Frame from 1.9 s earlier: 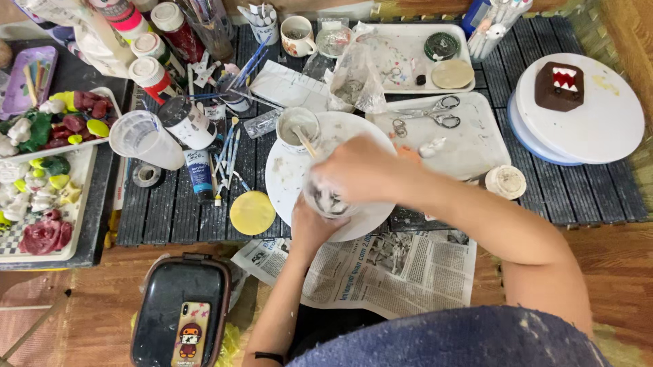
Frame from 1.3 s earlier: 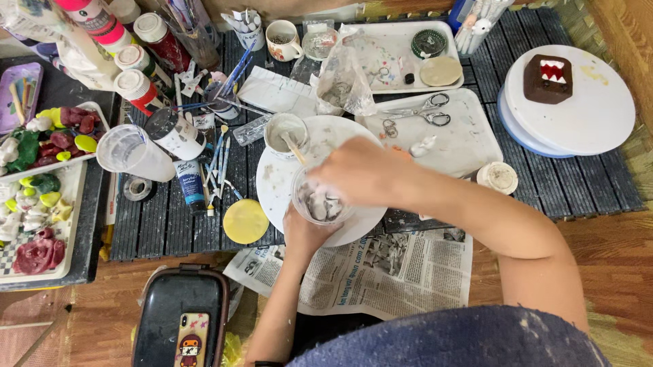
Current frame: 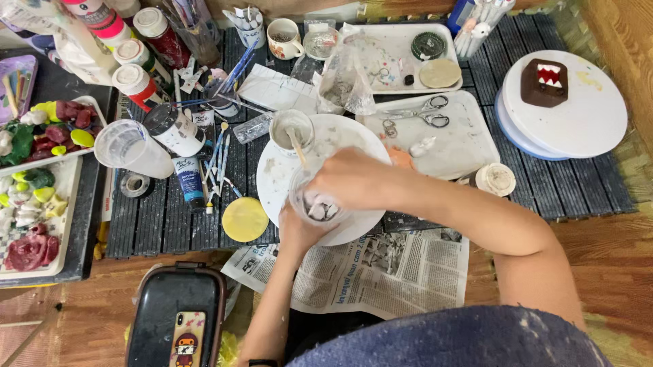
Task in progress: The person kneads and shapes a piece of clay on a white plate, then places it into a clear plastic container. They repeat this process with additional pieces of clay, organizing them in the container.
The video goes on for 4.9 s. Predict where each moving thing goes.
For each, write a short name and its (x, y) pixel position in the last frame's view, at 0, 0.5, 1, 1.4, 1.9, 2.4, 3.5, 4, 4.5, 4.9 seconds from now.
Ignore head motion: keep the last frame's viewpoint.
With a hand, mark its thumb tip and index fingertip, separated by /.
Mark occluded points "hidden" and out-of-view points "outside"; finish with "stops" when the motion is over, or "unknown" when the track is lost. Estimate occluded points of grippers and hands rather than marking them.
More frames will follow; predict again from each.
clear plastic container with clay pieces: (318, 198) (321, 197) (314, 188) (314, 188) (319, 196) (322, 192) (318, 183) stops
flat wooden clay tool: hidden (320, 181) (370, 184) (364, 193) hidden hidden hidden hidden hidden hidden
translucent water cup with blue brushes: (131, 149) (131, 149) (131, 149) (131, 149) (131, 149) (131, 149) (131, 149) (114, 152) (111, 200) (129, 210)
small gray lump of clay: hidden hidden (347, 157) (347, 157) (347, 157) (337, 148) (315, 130) hidden hidden hidden
left hand: (339, 220)/(308, 185) (338, 221)/(310, 186) (303, 237)/(271, 208) (239, 237)/(228, 230) (325, 230)/(302, 196) (325, 227)/(302, 195) (192, 192)/(171, 190) (139, 155)/(85, 147) (141, 200)/(84, 190) (159, 220)/(81, 233)
right hand: (321, 194)/(310, 196) (349, 180)/(342, 180) (406, 193)/(401, 190) (375, 205)/(374, 199) (346, 181)/(343, 153) (325, 169)/(327, 148) (299, 126)/(314, 134) (296, 125)/(304, 126) stops

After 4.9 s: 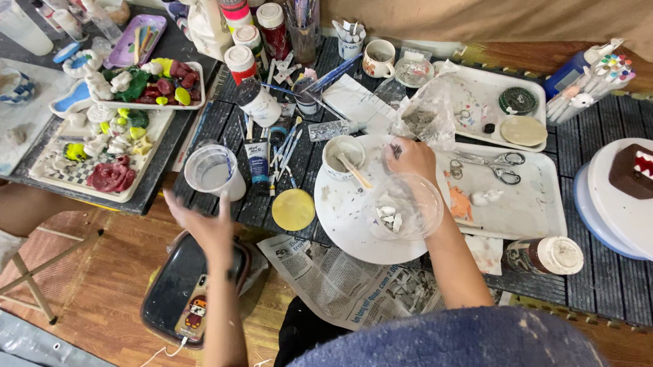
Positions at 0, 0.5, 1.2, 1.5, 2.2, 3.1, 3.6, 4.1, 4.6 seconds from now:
translucent water cup with blue brushes: (214, 171) (214, 171) (214, 171) (214, 171) (214, 171) (214, 171) (213, 178) (288, 231) (300, 228)
round yellow sponge: (293, 209) (291, 206) (289, 219) (300, 225) (323, 232) (340, 231) (341, 227) (305, 227) (297, 228)
left hand: (235, 193)/(173, 183) (295, 214)/(290, 206) (279, 234)/(274, 214) (279, 236)/(269, 217) (293, 223)/(286, 222) (297, 255)/(303, 249) (241, 178)/(186, 165) (312, 245)/(276, 211) (317, 243)/(288, 215)
right hand: (384, 146)/(390, 147) (426, 136)/(419, 127) (314, 251)/(322, 217) (318, 231)/(323, 216) (339, 248)/(344, 231) (362, 245)/(367, 229) (352, 235)/(352, 219) (318, 238)/(319, 226) (306, 243)/(301, 227)

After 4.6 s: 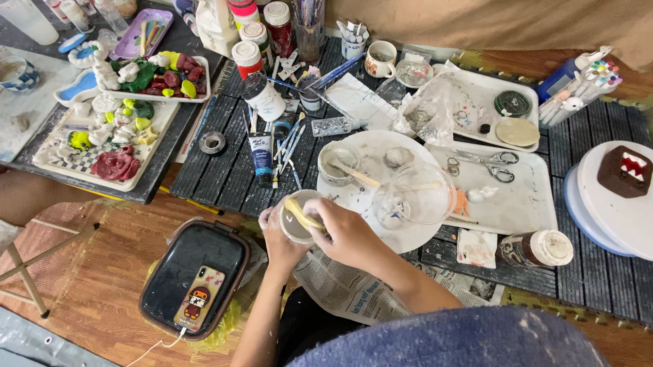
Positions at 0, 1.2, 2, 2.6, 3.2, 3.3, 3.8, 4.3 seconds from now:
translucent water cup with blue brushes: (303, 217) (307, 219) (307, 214) (345, 219) (417, 232) (414, 242) (346, 246) (317, 216)
round yellow sponge: (302, 215) (301, 223) (306, 211) (352, 196) (491, 161) (495, 173) (457, 189) (458, 195)
left hand: (319, 232)/(293, 202) (324, 237)/(304, 200) (323, 231)/(300, 194) (359, 245)/(329, 185) (418, 271)/(399, 195) (416, 275)/(398, 199) (357, 271)/(331, 213) (336, 228)/(300, 191)
right hand: (312, 226)/(309, 210) (305, 226)/(299, 216) (314, 209)/(311, 198) (365, 193)/(374, 178) (539, 149)/(557, 143) (542, 156)/(561, 151) (461, 183)/(476, 156) (475, 166)/(481, 154)

